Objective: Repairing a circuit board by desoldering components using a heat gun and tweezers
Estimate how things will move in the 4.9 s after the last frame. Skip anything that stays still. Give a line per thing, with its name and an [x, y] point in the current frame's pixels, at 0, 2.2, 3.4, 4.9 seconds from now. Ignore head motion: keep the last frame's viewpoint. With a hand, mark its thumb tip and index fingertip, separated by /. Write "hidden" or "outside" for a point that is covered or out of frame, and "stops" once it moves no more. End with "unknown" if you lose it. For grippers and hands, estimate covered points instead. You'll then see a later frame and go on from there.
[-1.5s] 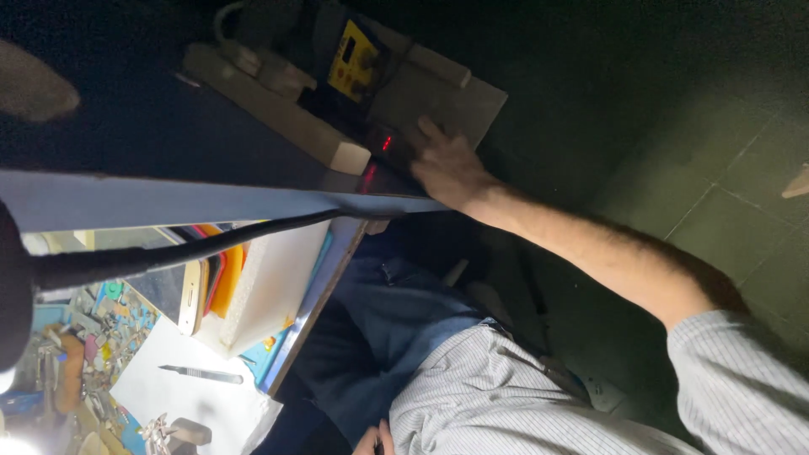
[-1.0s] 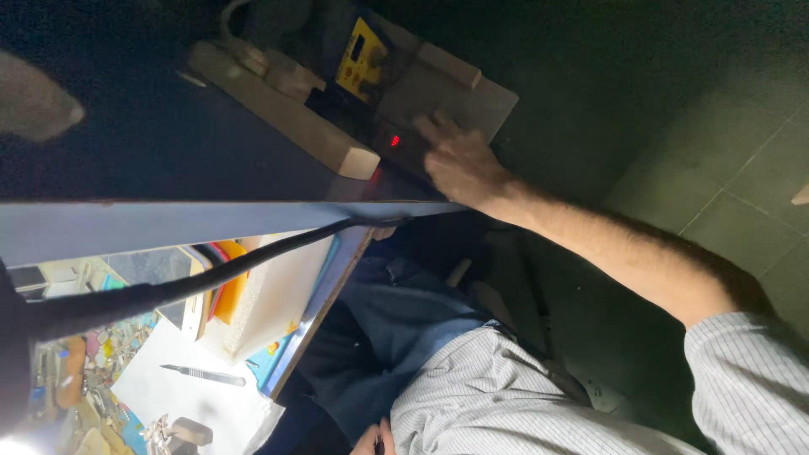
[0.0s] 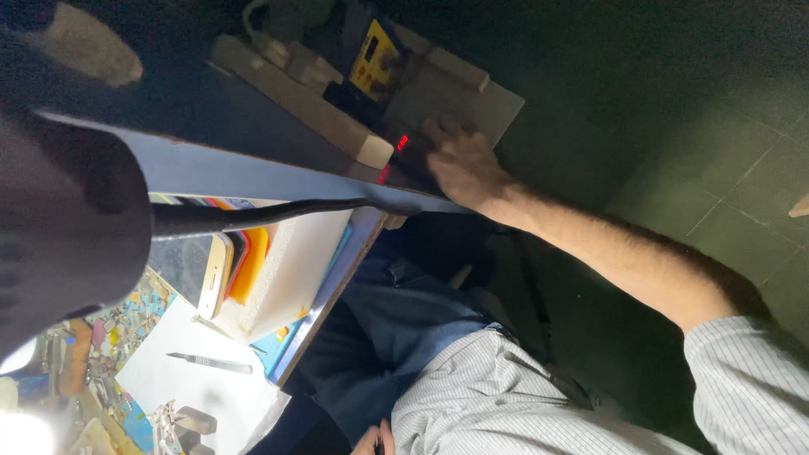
hot air gun with black handle and metal nozzle: hidden [420, 441] [420, 376] [370, 414]
metal helping-hands stand with clamped green circuit board: [174, 427] [191, 436] outside outside
left hand: [385, 421]/[383, 453] outside outside [316, 449]/[285, 435]
right hand: [446, 174]/[446, 170] [384, 448]/[418, 409] [374, 410]/[383, 374] [419, 406]/[423, 409]

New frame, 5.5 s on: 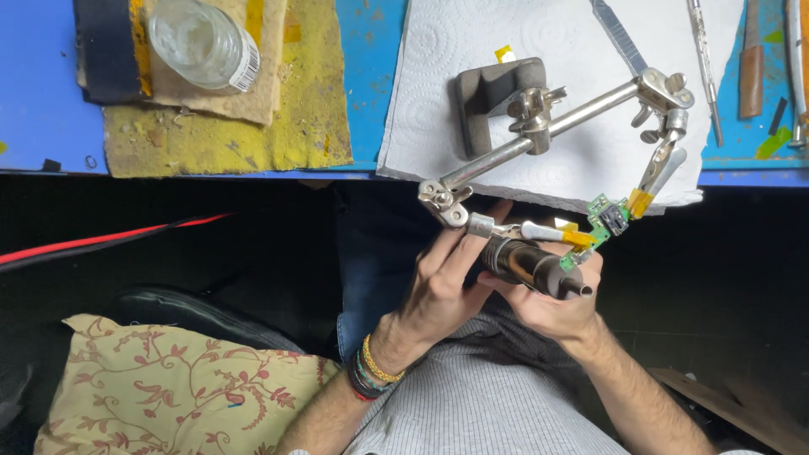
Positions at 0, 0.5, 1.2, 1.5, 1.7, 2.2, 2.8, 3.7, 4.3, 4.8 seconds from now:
right hand: [498, 260]/[509, 261] [498, 253]/[510, 261] outside/[787, 281] [787, 147]/[749, 177] [797, 134]/[753, 120] [808, 128]/[741, 110] outside/[737, 109] stops

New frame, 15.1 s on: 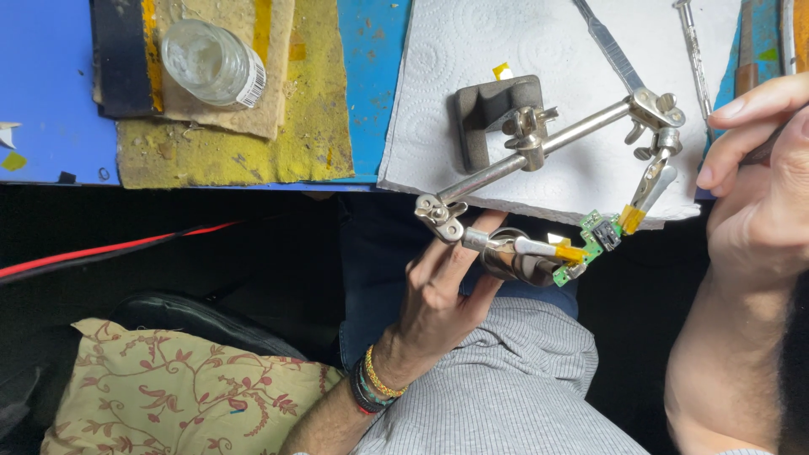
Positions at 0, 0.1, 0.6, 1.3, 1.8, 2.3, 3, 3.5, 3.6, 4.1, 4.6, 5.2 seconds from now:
hot air gun with black handle and metal nozzle: [512, 260] [514, 262] [514, 258] [521, 259] [515, 262] [513, 263] [519, 260] [478, 277] [468, 276] [441, 291] [385, 322] [389, 317]
curved metal tweezers: [762, 152] [762, 151] [760, 152] [762, 151] [762, 152] [763, 151] [763, 151] [763, 149] [765, 148] [761, 148] [758, 173] [664, 259]
left hand: [508, 265]/[497, 227] [507, 265]/[499, 218] [509, 262]/[498, 221] [511, 261]/[505, 216] [509, 261]/[499, 218] [508, 263]/[498, 218] [509, 262]/[503, 216] [472, 282]/[466, 247] [486, 283]/[460, 241] [471, 292]/[450, 253] [431, 331]/[397, 285] [434, 326]/[401, 277]
right hand: outside/[728, 115] outside/[727, 115] outside/[729, 118] outside/[726, 115] outside/[727, 116] outside/[727, 115] outside/[730, 116] outside/[729, 115] outside/[727, 111] outside/[729, 101] outside/[723, 130] [689, 265]/[709, 256]

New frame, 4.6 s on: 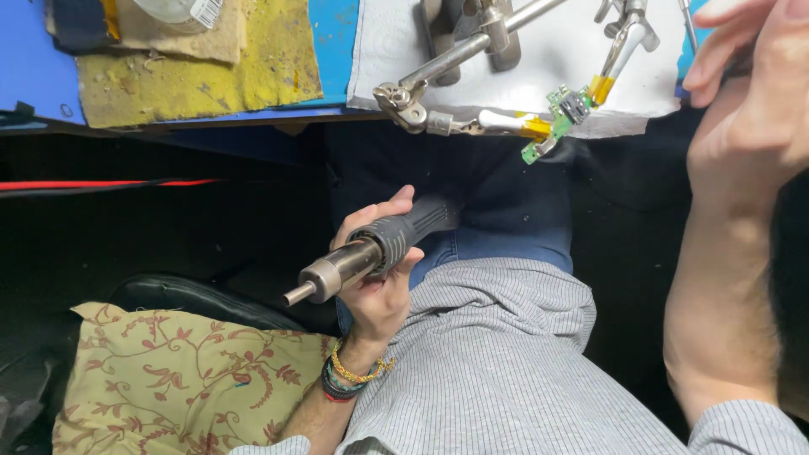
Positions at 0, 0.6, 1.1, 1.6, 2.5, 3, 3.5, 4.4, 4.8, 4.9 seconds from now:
hot air gun with black handle and metal nozzle: [369, 250] [373, 244] [377, 238] [386, 241] [515, 187] [517, 174] [508, 172] [506, 176] [513, 172] [502, 176]
curved metal tweezers: [743, 59] [648, 153] [624, 159] [627, 159] [695, 159] [677, 162] [677, 160] [660, 162] stops
left hand: [416, 255]/[379, 215] [418, 249]/[383, 205] [417, 243]/[381, 200] [426, 240]/[386, 201] [516, 206]/[501, 149] [521, 195]/[506, 145] [512, 192]/[496, 139] [511, 193]/[489, 143] [510, 193]/[493, 147] [504, 192]/[487, 147]
right hand: [803, 5]/[706, 23] [674, 156]/[692, 140] [659, 147]/[675, 142] [669, 152]/[675, 145] [718, 150]/[741, 140] [698, 137]/[717, 144] [702, 138]/[715, 143] [686, 141]/[705, 145] stops

